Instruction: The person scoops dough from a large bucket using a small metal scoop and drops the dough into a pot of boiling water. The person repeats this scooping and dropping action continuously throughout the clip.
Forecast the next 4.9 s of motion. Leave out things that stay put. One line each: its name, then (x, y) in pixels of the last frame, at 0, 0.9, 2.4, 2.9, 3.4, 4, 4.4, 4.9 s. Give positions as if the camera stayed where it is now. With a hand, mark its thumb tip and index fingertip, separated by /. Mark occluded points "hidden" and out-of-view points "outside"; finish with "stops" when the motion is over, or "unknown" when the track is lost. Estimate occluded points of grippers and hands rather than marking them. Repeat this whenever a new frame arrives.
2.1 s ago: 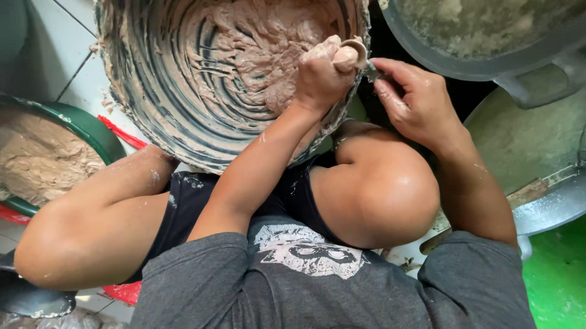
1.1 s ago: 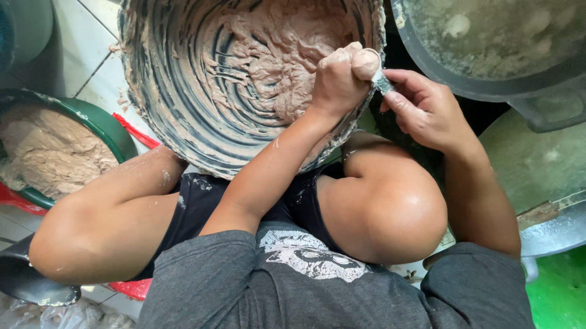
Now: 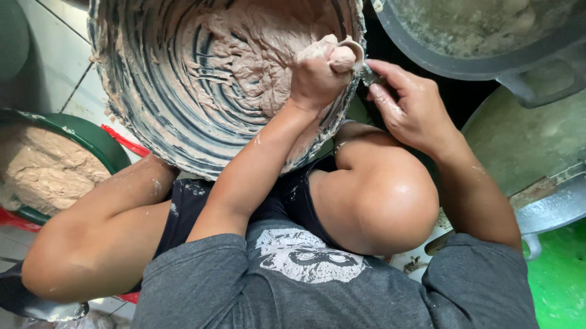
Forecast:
small metal scoop: (359, 64) (362, 66) (409, 2) (424, 0) (369, 52) (372, 52) (405, 19) (362, 59)
sticky pink dough: (267, 53) (272, 59) (274, 64) (261, 63) (263, 59) (267, 60) (267, 59) (272, 58)
left hand: (351, 57)/(341, 53) (359, 54)/(348, 50) (304, 83)/(293, 105) (354, 39)/(336, 55) (350, 42)/(332, 44) (355, 47)/(346, 53) (335, 36)/(330, 63) (358, 49)/(347, 49)
right hand: (375, 85)/(369, 62) (378, 85)/(369, 67) (410, 34)/(410, 3) (429, 35)/(431, 21) (388, 74)/(382, 57) (392, 76)/(389, 55) (417, 49)/(419, 23) (378, 80)/(373, 63)

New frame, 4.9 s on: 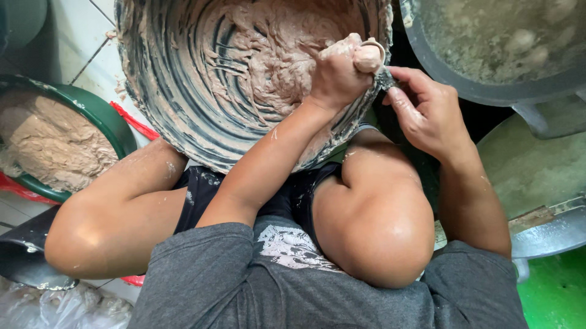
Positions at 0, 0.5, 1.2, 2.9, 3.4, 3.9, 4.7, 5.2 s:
small metal scoop: (379, 66) (473, 17) (575, 107) hidden hidden hidden outside (528, 213)
long wooden-handled strainer ladle: (535, 218) (535, 218) (535, 218) hidden outside (558, 46) outside (541, 212)
sticky pink dough: (288, 53) (294, 55) (289, 54) (293, 42) (288, 43) (290, 40) (295, 49) (288, 58)
left hand: (375, 55)/(364, 54) (221, 1)/outside (333, 85)/(328, 102) (331, 61)/(330, 66) (334, 65)/(330, 68) (333, 59)/(323, 69) outside/(239, 3) (335, 46)/(325, 39)
right hand: (393, 89)/(389, 71) (465, 53)/(478, 27) (533, 129)/(537, 127) unknown

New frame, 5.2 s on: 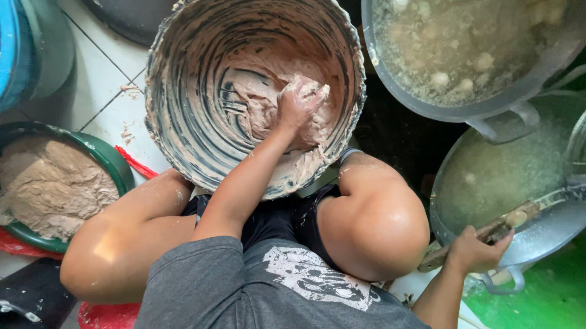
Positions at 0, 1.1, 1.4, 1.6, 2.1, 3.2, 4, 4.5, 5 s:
small metal scoop: (508, 224) (360, 108) (423, 59) (426, 66) (356, 99) (357, 94) (356, 96) (415, 42) (360, 100)
left hand: (323, 89)/(313, 85) (347, 103)/(334, 101) (337, 96)/(322, 102) (346, 91)/(333, 99) (344, 100)/(332, 95) (346, 92)/(336, 89) (354, 96)/(345, 92) (328, 85)/(308, 66) (353, 94)/(345, 92)
right hand: (472, 230)/(512, 231) (380, 122)/(373, 107) (433, 80)/(437, 63) (426, 89)/(426, 75) (374, 112)/(367, 103) (373, 105)/(367, 97) (368, 110)/(367, 98) (416, 55)/(418, 39) (372, 113)/(372, 101)

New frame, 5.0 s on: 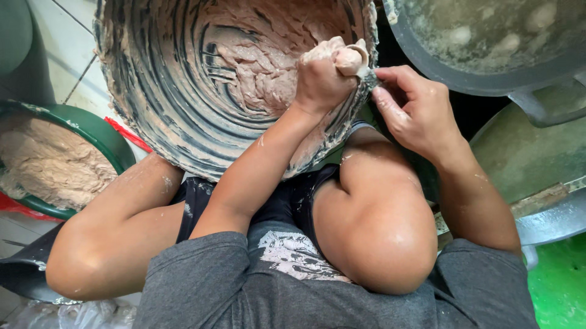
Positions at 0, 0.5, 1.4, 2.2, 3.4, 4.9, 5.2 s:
small metal scoop: (363, 69) (445, 24) (507, 17) (367, 82) (371, 75) (517, 22) (402, 64)
sticky pink dough: (273, 59) (272, 69) (293, 70) (263, 66) (273, 58) (287, 64) (268, 72)
left hand: (356, 57)/(347, 54) (350, 58)/(336, 66) (343, 11)/(327, 10) (340, 62)/(318, 49) (364, 69)/(353, 58) (340, 8)/(327, 21) (363, 54)/(347, 61)
right hand: (378, 87)/(378, 70) (453, 54)/(457, 35) (491, 64)/(511, 27) (385, 99)/(378, 77) (389, 96)/(380, 79) (506, 41)/(510, 23) (421, 81)/(418, 70)

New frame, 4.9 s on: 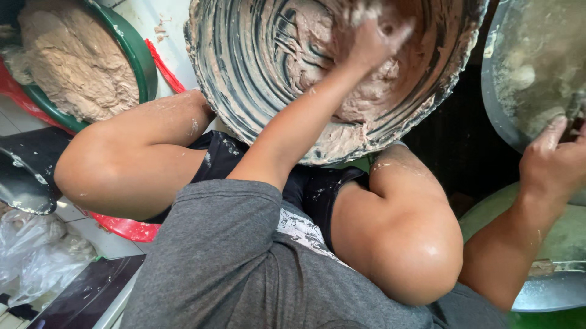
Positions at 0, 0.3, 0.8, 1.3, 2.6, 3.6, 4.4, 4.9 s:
small metal scoop: (577, 105) (465, 102) (447, 104) (465, 106) (452, 93) (433, 96) (437, 84) (547, 71)
sticky pink dough: (348, 62) (337, 60) (332, 50) (342, 55) (344, 53) (345, 48) (340, 51) (344, 47)
left hand: (422, 30)/(402, 38) (433, 80)/(414, 80) (412, 76)/(395, 72) (424, 88)/(405, 89) (433, 85)/(415, 81) (431, 81)/(424, 77) (429, 80)/(420, 76) (423, 19)/outside
right hand: (560, 119)/(570, 104) (475, 124)/(476, 113) (453, 130)/(457, 107) (472, 131)/(485, 105) (457, 119)/(466, 101) (439, 118)/(438, 97) (442, 113)/(447, 90) (532, 96)/(566, 72)

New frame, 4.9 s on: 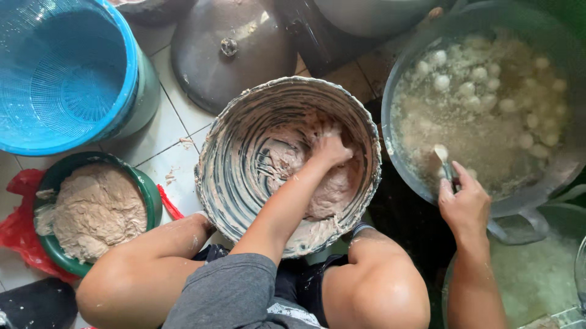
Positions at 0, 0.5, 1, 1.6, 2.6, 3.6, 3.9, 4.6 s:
small metal scoop: (444, 162) (385, 182) (407, 183) (377, 194) (385, 184) (370, 187) (390, 165) (382, 177)
left hand: (356, 145)/(342, 122) (369, 179)/(358, 179) (356, 183)/(346, 180) (376, 189)/(367, 185) (374, 183)/(364, 181) (370, 183)/(359, 181) (345, 167)/(325, 169) (372, 178)/(360, 176)
right hand: (445, 178)/(455, 160) (395, 198)/(394, 183) (411, 202)/(413, 185) (385, 209)/(380, 195) (400, 200)/(398, 190) (380, 201)/(377, 187) (398, 183)/(395, 169) (394, 194)/(394, 179)

